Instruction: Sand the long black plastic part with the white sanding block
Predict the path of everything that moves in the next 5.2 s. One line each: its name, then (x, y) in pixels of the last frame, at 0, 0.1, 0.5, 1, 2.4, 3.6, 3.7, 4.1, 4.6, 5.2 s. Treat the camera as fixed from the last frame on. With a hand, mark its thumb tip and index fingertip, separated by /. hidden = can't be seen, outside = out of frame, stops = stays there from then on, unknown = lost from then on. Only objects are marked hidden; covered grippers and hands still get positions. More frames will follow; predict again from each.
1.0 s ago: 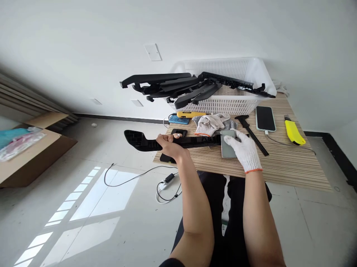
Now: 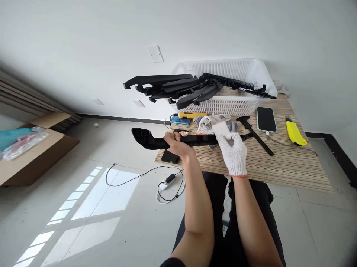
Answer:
long black plastic part: (192, 140) (191, 140) (190, 140) (189, 140) (185, 140) (186, 144) stops
white sanding block: (222, 133) (211, 137) (217, 135) (204, 143) (206, 130) (217, 129) (217, 131) (217, 138) (214, 130) (210, 133)
left hand: (167, 131)/(172, 141) (165, 131)/(171, 141) (164, 132)/(169, 142) (164, 130)/(170, 142) (134, 150)/(159, 145) (127, 155)/(158, 151) stops
right hand: (214, 138)/(221, 143) (211, 140)/(218, 144) (209, 141)/(214, 142) (209, 143)/(206, 132) (204, 126)/(200, 115) (212, 123)/(210, 117) (214, 123)/(211, 115) (217, 135)/(210, 122) (215, 128)/(210, 113) (208, 130)/(203, 118)

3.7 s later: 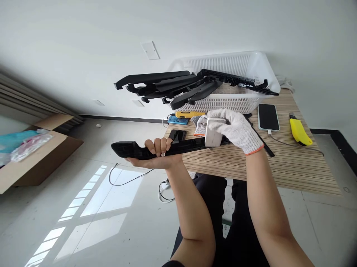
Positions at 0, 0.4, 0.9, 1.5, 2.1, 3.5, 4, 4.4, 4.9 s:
white sanding block: (215, 132) (215, 139) (212, 131) (207, 134) (200, 138) (191, 135) (192, 135) (198, 139) (207, 134)
right hand: (211, 124)/(208, 115) (215, 136)/(207, 122) (212, 129)/(207, 112) (205, 131)/(200, 119) (196, 136)/(190, 125) (188, 136)/(182, 125) (187, 133)/(183, 124) (193, 132)/(191, 123) (204, 131)/(202, 124)

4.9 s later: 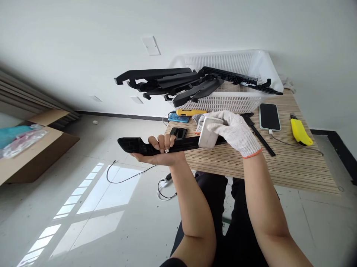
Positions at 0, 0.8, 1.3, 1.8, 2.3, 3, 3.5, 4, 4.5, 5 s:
white sanding block: (210, 132) (201, 142) (202, 145) (201, 128) (205, 132) (211, 143) (216, 135) (216, 127) (212, 130) (219, 124)
right hand: (207, 129)/(205, 122) (205, 139)/(213, 134) (205, 148)/(200, 127) (202, 130)/(198, 112) (207, 133)/(200, 120) (214, 134)/(209, 123) (217, 130)/(215, 117) (219, 127)/(216, 114) (215, 131)/(207, 118) (220, 126)/(215, 116)

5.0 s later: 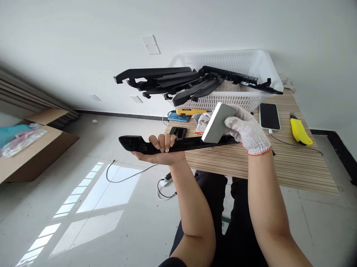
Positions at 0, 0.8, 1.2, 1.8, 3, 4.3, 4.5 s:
white sanding block: (219, 123) (217, 138) (214, 130) (215, 130) (218, 144) (204, 146) (203, 133)
right hand: (220, 125)/(215, 115) (218, 134)/(216, 131) (216, 131)/(209, 117) (216, 129)/(210, 117) (219, 135)/(213, 124) (206, 140)/(199, 128) (206, 135)/(201, 121)

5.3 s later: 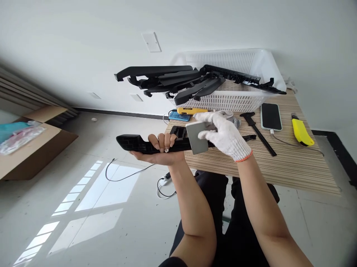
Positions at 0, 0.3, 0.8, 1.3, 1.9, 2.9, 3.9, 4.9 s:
long black plastic part: (185, 144) (183, 144) (186, 145) (186, 148) (186, 145) (193, 146) stops
white sanding block: (197, 137) (193, 138) (200, 125) (197, 130) (195, 136) (192, 132) hidden (192, 143)
left hand: (121, 157)/(158, 149) (121, 156)/(159, 149) (120, 157)/(158, 148) (123, 153)/(159, 149) (125, 152)/(159, 149) (130, 147)/(157, 144) stops
right hand: (200, 136)/(195, 121) (197, 136)/(191, 121) (201, 128)/(199, 116) unknown

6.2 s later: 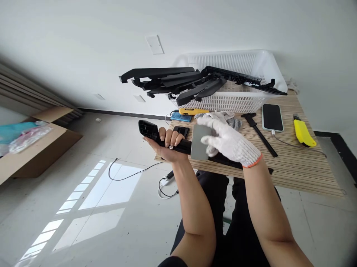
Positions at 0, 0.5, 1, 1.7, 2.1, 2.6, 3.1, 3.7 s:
long black plastic part: (189, 148) (194, 162) (214, 210) (216, 225) (224, 227) (220, 209) (216, 205) (222, 204)
white sanding block: (201, 142) (241, 146) (259, 194) (247, 205) (259, 217) (250, 199) (249, 183) (269, 176)
left hand: (139, 136)/(163, 142) (132, 138)/(152, 138) (259, 157)/(262, 174) (242, 184)/(242, 175) (227, 249)/(224, 220) (222, 217)/(220, 206) (221, 216)/(216, 188) (226, 214)/(220, 188)
right hand: (202, 133)/(199, 114) (247, 144)/(242, 117) (271, 184)/(263, 170) (248, 193)/(254, 184) (265, 205)/(265, 192) (259, 200)/(262, 182) (261, 183)/(264, 170) (265, 178)/(269, 167)

